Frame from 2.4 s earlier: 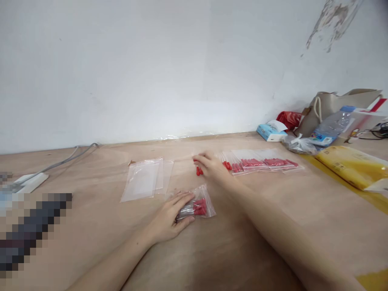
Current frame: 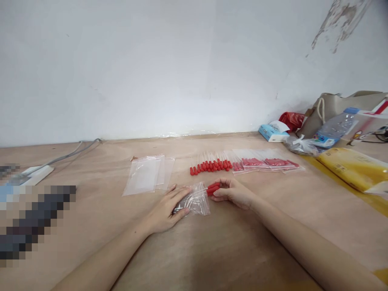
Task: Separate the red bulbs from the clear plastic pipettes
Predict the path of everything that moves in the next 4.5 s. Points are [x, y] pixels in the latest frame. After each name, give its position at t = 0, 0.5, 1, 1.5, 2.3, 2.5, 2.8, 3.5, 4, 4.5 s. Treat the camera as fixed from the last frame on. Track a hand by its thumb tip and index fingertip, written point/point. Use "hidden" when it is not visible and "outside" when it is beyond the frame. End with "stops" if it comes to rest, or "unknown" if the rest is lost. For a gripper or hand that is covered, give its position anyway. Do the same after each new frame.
clear zip bag: [192, 200] [190, 199] [183, 201] [153, 182] [142, 179] stops
clear zip bag: [250, 159] [250, 159] [250, 159] [250, 159] [250, 159] [250, 159] [250, 159] [220, 166] [196, 201] [193, 209]
bunch of red-bulb pipettes: [209, 192] [224, 173] [201, 157] [195, 163] hidden hidden hidden hidden hidden hidden
left hand: [188, 209]/[193, 189] [186, 211]/[195, 195] [175, 193]/[174, 186] [148, 172]/[142, 162] [191, 177]/[190, 164] [195, 176]/[191, 163] [192, 177]/[187, 164] [175, 165]/[174, 158] [202, 212]/[206, 191] [198, 204]/[208, 202]
right hand: [212, 193]/[212, 187] [230, 169]/[228, 166] [201, 160]/[196, 155] [196, 167]/[192, 164] [244, 159]/[243, 160] [253, 159]/[252, 159] [253, 167]/[249, 161] [238, 156]/[235, 158] [207, 195]/[204, 192] [200, 203]/[199, 192]

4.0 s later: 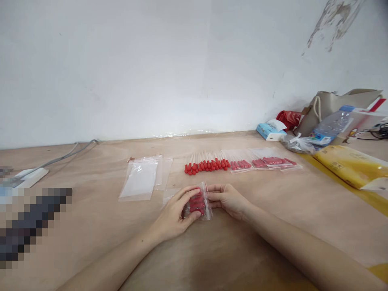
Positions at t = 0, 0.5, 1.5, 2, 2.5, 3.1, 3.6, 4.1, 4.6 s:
clear zip bag: [193, 202] [190, 209] [190, 212] [188, 210] [188, 213] [191, 210] [190, 210] [189, 211] [190, 207]
bunch of red-bulb pipettes: hidden hidden hidden hidden [191, 205] [205, 197] [229, 143] [196, 161] hidden
left hand: [200, 212]/[204, 192] [196, 204]/[206, 202] [191, 207]/[200, 193] [189, 220]/[191, 196] [189, 221]/[193, 199] [188, 220]/[191, 199] [188, 221]/[193, 200] [188, 222]/[193, 201] [184, 215]/[187, 198]
right hand: [204, 195]/[202, 192] [198, 203]/[197, 192] [206, 203]/[198, 202] [197, 212]/[196, 203] [198, 210]/[198, 203] [212, 196]/[215, 189] [234, 145]/[237, 143] [198, 163]/[193, 164] [210, 181]/[208, 181]

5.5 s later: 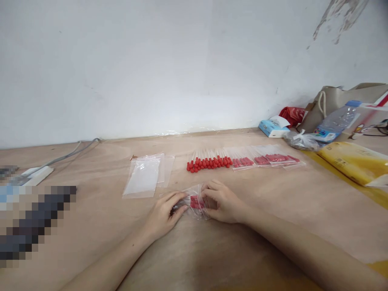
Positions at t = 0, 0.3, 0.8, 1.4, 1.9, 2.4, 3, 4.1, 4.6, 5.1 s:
clear zip bag: [190, 204] [190, 205] [191, 202] [193, 202] [193, 203] [193, 204] [193, 202] [193, 205] [189, 210] [175, 194]
bunch of red-bulb pipettes: [193, 203] [196, 204] [200, 199] [213, 181] [215, 150] [209, 160] hidden hidden hidden hidden
single red-bulb pipette: hidden hidden hidden [203, 197] [203, 197] [203, 197] [211, 186] [211, 165] hidden hidden
left hand: [186, 206]/[190, 196] [186, 206]/[190, 196] [186, 208]/[190, 197] [185, 209]/[189, 193] [185, 211]/[189, 196] [185, 211]/[189, 197] [185, 211]/[189, 196] [186, 211]/[190, 196] [181, 202]/[182, 191] [160, 184]/[157, 187]
right hand: [204, 211]/[202, 204] [203, 211]/[197, 203] [206, 200]/[199, 199] [222, 176]/[215, 172] [218, 153]/[214, 149] [208, 164]/[207, 161] [219, 184]/[218, 183] [205, 169]/[209, 167] [208, 219]/[197, 202] [247, 160]/[253, 160]

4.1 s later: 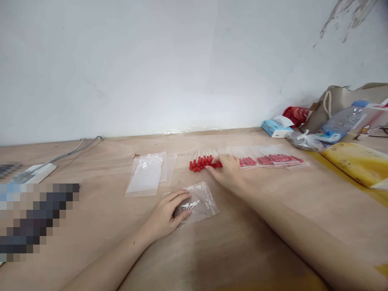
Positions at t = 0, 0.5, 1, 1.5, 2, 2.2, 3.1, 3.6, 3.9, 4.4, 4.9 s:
clear zip bag: [196, 204] [195, 210] [178, 193] [145, 176] [138, 177] stops
clear zip bag: [246, 158] [246, 158] [246, 158] [246, 158] [259, 143] [236, 179] [198, 198] [200, 204] [204, 213] [205, 213] [201, 196]
left hand: [189, 210]/[193, 195] [184, 200]/[185, 190] [163, 182]/[160, 185] [140, 175]/[137, 170] [162, 185]/[161, 176] [186, 199]/[188, 192] [190, 196]/[184, 184] [196, 203]/[191, 193] [200, 214]/[196, 200] [197, 202]/[198, 198] [185, 193]/[189, 188]
right hand: [208, 168]/[212, 166] [211, 218]/[200, 201] [251, 159]/[256, 160] [244, 162]/[256, 165] [260, 144]/[267, 137] [236, 175]/[237, 171] [200, 205]/[195, 192] [201, 197]/[190, 197] [197, 203]/[191, 206] [202, 199]/[195, 205] [207, 207]/[201, 185]

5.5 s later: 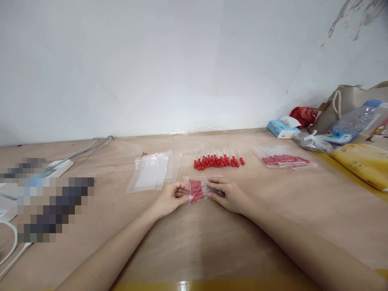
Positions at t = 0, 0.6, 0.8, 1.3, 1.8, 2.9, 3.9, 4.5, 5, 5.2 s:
red-bulb pipette: hidden hidden hidden hidden [194, 187] [177, 157] [190, 163] stops
bunch of red-bulb pipettes: hidden hidden hidden hidden hidden [198, 185] [198, 188] [196, 193] [185, 188] [151, 175]
left hand: [194, 198]/[192, 191] [196, 203]/[203, 198] [192, 197]/[200, 195] [190, 195]/[197, 194] [190, 194]/[196, 193] [175, 163]/[174, 162] [194, 194]/[197, 186] [192, 196]/[196, 191] [181, 189]/[186, 184] [151, 177]/[153, 172]
right hand: [211, 195]/[205, 183] [210, 195]/[204, 184] [211, 195]/[204, 182] [212, 192]/[205, 183] [212, 192]/[204, 183] [215, 195]/[206, 184] [219, 197]/[208, 187] [219, 197]/[207, 187] [221, 198]/[209, 184] [220, 200]/[211, 191]

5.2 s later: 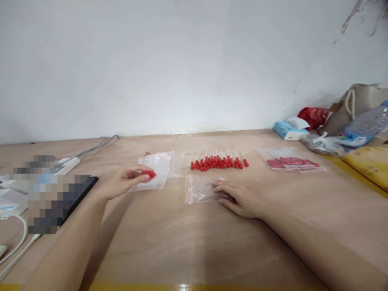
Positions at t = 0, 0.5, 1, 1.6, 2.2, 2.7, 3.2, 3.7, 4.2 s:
clear zip bag: [203, 190] [204, 189] [204, 190] [204, 196] [164, 177] [156, 170] [153, 170] stops
clear zip bag: [290, 158] [290, 158] [290, 158] [290, 158] [290, 158] [287, 155] [249, 149] [204, 206] [200, 205]
bunch of red-bulb pipettes: [154, 175] [185, 161] [190, 164] stops
left hand: [153, 176]/[156, 172] [189, 165]/[188, 162] [187, 170]/[190, 167] [188, 205]/[190, 181] [149, 167]/[150, 159] [177, 172]/[173, 161] [170, 163]/[166, 153] [199, 214]/[207, 195] [199, 201]/[207, 190]
right hand: [223, 202]/[214, 192] [222, 201]/[213, 193] [222, 203]/[212, 193] [226, 215]/[212, 198] [273, 160]/[279, 158] [282, 161]/[280, 162] [277, 140]/[270, 141] [214, 186]/[215, 183] [209, 203]/[212, 189]

